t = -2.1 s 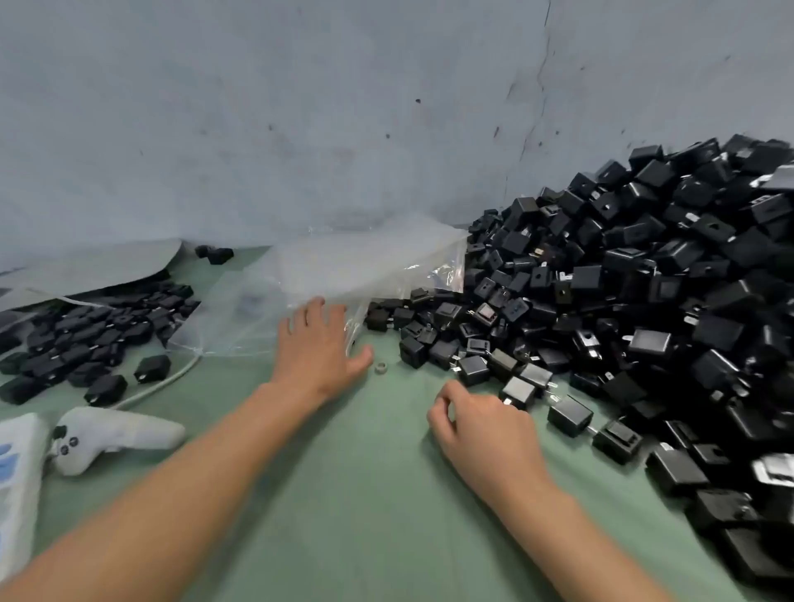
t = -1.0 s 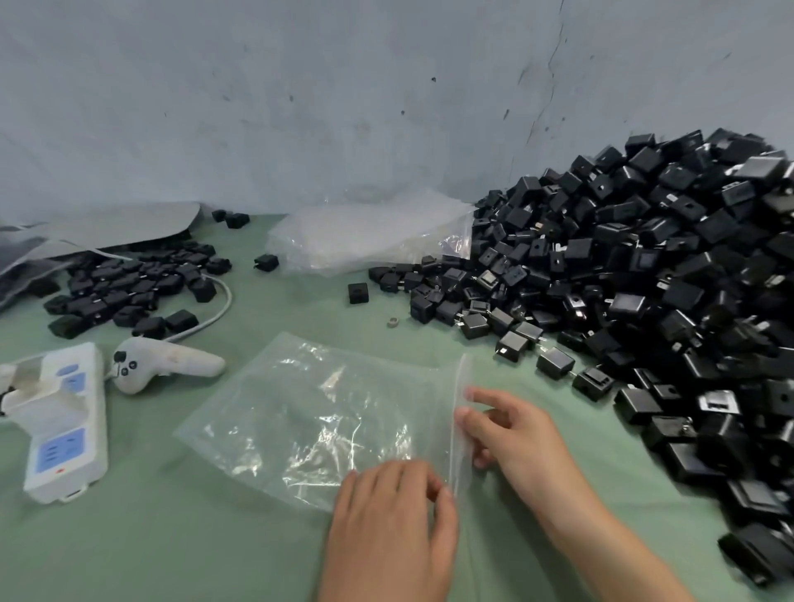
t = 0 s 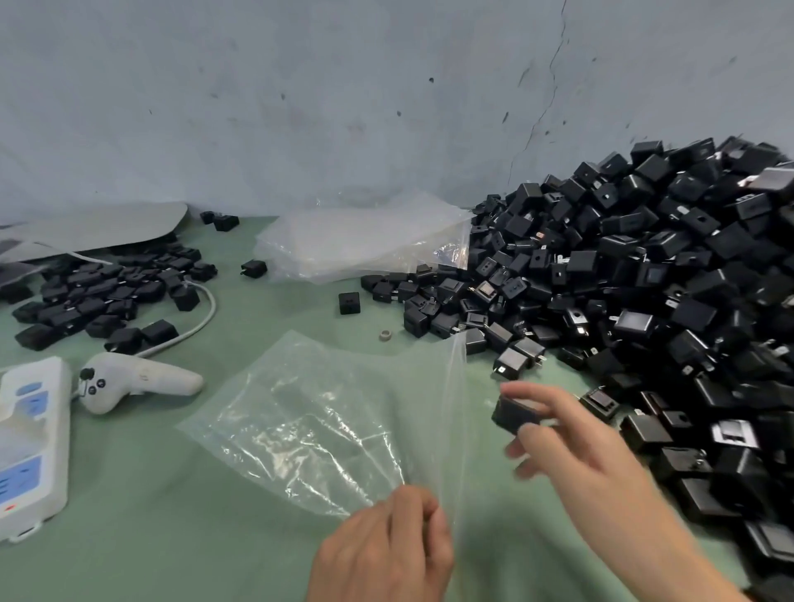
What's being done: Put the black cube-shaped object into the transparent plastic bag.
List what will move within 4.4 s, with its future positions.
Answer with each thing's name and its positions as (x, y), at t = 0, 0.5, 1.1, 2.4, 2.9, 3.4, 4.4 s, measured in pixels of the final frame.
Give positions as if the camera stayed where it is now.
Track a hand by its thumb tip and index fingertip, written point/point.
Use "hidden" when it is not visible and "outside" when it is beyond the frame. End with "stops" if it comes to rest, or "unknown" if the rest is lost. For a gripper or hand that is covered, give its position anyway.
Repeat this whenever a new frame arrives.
transparent zip plastic bag: (335, 422) (362, 426) (389, 441) (357, 456) (354, 484) (343, 479) (375, 458)
black cube charger: (514, 415) (446, 492) (441, 502) (430, 466) (350, 538) (308, 541) (304, 505)
black cube charger: hidden hidden hidden hidden (505, 396) (517, 406) hidden
left hand: (425, 501)/(419, 529) (411, 513)/(416, 519) (390, 510)/(397, 510) (298, 458)/(291, 486) (296, 426)/(328, 439) outside (302, 503)/(319, 499)
right hand: (520, 429)/(491, 389) (428, 513)/(415, 452) (424, 526)/(408, 442) (476, 353)/(503, 317) (483, 397)/(501, 380) (549, 350)/(538, 363) outside/(318, 532)

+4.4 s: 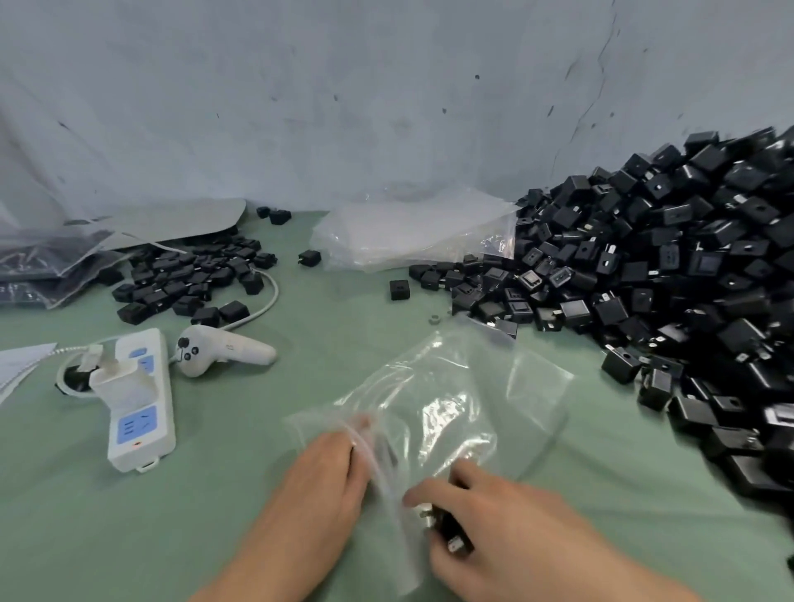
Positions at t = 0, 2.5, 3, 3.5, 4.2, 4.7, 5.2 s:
transparent zip plastic bag: (440, 416) hidden (509, 432) (477, 433) (429, 485) stops
black cube charger: (382, 449) hidden (554, 359) (543, 364) (533, 371) stops
black cube charger: hidden hidden hidden hidden (594, 349) (447, 389) (260, 444)
right hand: (417, 529)/(394, 473) (488, 391)/(457, 358) (567, 374)/(558, 342) (551, 389)/(547, 354) (566, 342)/(564, 337) (456, 371)/(426, 392) (527, 348)/(509, 343)

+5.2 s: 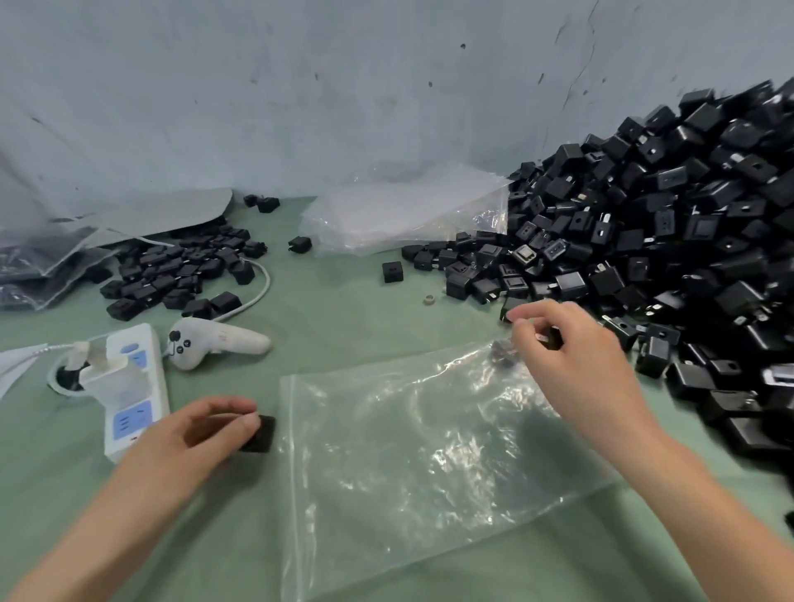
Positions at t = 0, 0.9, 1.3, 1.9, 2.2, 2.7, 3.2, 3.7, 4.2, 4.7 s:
transparent zip plastic bag: (428, 459) (487, 439) (555, 417) (534, 425) (497, 437) (444, 449) (442, 446) stops
black cube charger: (257, 433) (402, 421) (476, 403) (579, 378) (551, 387) (540, 371) (545, 356) (544, 346) stops
left hand: (257, 425)/(259, 410) (400, 439)/(401, 424) unknown
right hand: (522, 322)/(504, 319) (412, 422)/(389, 399) (377, 439)/(365, 436) (623, 289)/(597, 281) (597, 330)/(582, 321) (547, 359)/(536, 355) (551, 369)/(552, 367) (541, 365)/(542, 362) (571, 318)/(559, 323) (545, 296)/(536, 302)

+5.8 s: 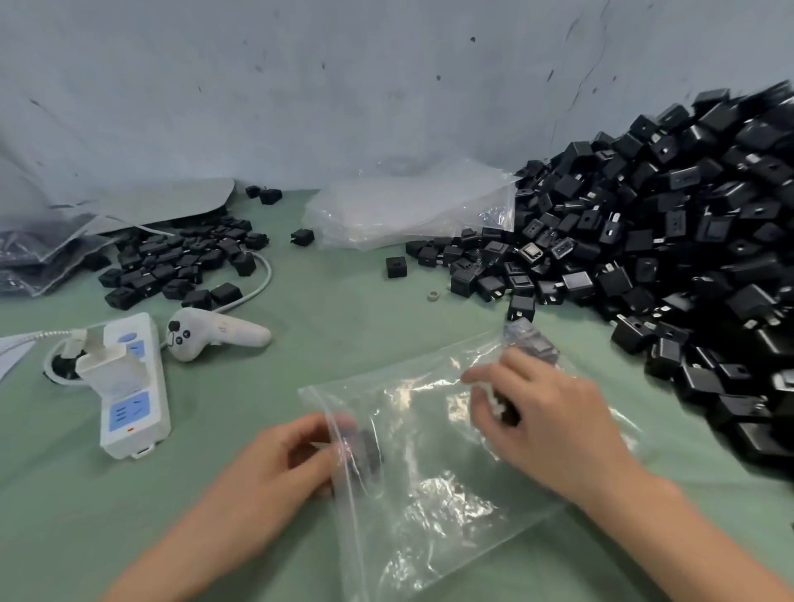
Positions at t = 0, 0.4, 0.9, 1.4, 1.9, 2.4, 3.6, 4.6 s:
transparent zip plastic bag: (453, 453) (461, 445) (502, 420) (497, 437) (510, 431) (506, 433) (487, 428) (490, 406)
black cube charger: (362, 452) (379, 451) (455, 421) (525, 393) (573, 389) (609, 371) (602, 360) hidden
left hand: (355, 447)/(367, 432) (374, 476)/(376, 438) unknown
right hand: (477, 380)/(463, 382) (435, 432)/(412, 403) (403, 447)/(388, 422) (528, 330)/(503, 315) (632, 341)/(613, 334) (633, 342)/(606, 335) (623, 372)/(615, 383) (608, 333)/(609, 362)

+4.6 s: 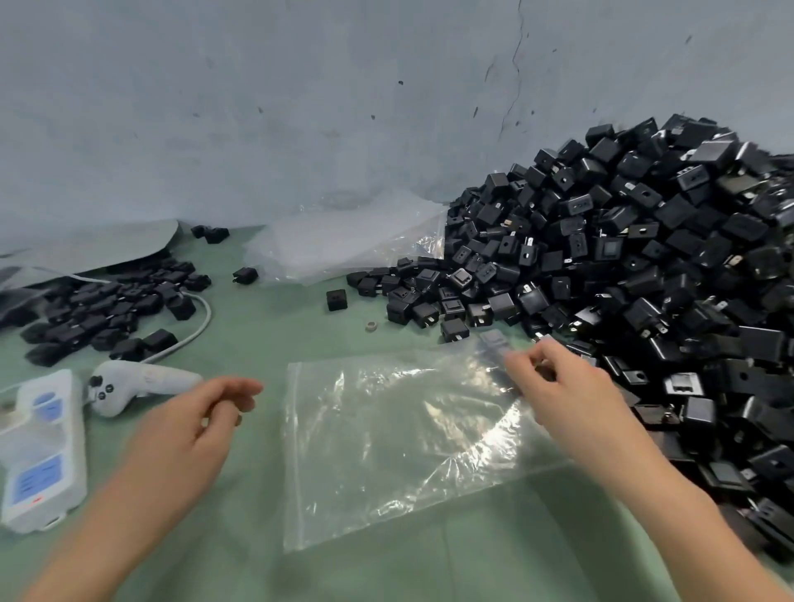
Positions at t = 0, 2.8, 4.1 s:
transparent zip plastic bag: (409, 434) (402, 455) (405, 447)
black cube charger: hidden (487, 409) (523, 392)
left hand: (233, 400)/(272, 397) (464, 431)/(479, 398) (453, 412)/(472, 394)
right hand: (510, 354)/(515, 381) (475, 334)/(457, 310) (525, 391)/(522, 370)

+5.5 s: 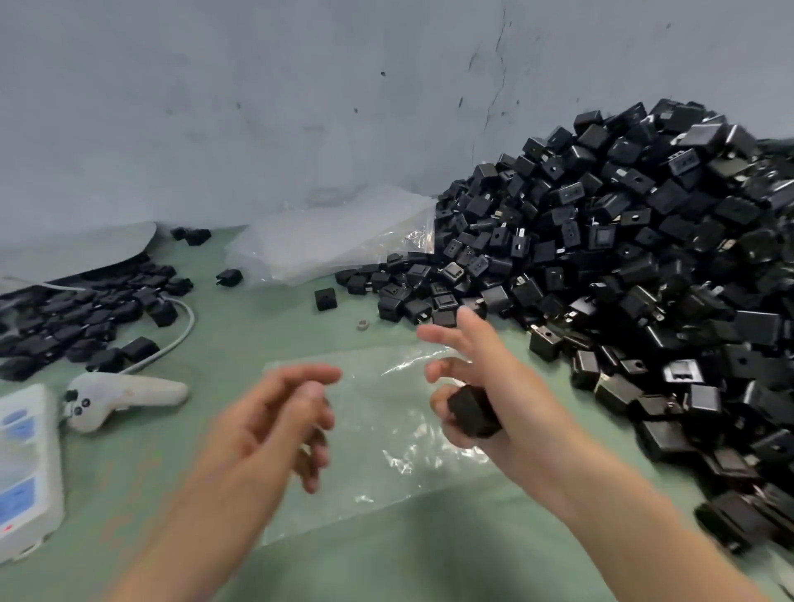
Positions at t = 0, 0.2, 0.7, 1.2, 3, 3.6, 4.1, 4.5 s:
transparent zip plastic bag: (378, 434) (378, 434) (378, 434) (380, 438) (382, 453) (384, 454) (374, 437) (374, 437)
black cube charger: (473, 411) (410, 430) (196, 424) (315, 467) (525, 431) (536, 411) (514, 421) (514, 421)
left hand: (333, 396)/(343, 381) (425, 470)/(429, 403) (202, 450)/(210, 417) (304, 494)/(320, 446) (522, 451)/(458, 444) (522, 411)/(517, 439) (174, 414)/(203, 425) (201, 408)/(217, 418)
right hand: (454, 307)/(414, 331) (406, 328)/(364, 348) (338, 428)/(341, 355) (304, 465)/(318, 402) (508, 332)/(485, 304) (542, 421)/(511, 362) (526, 383)/(508, 346) (427, 305)/(426, 268)

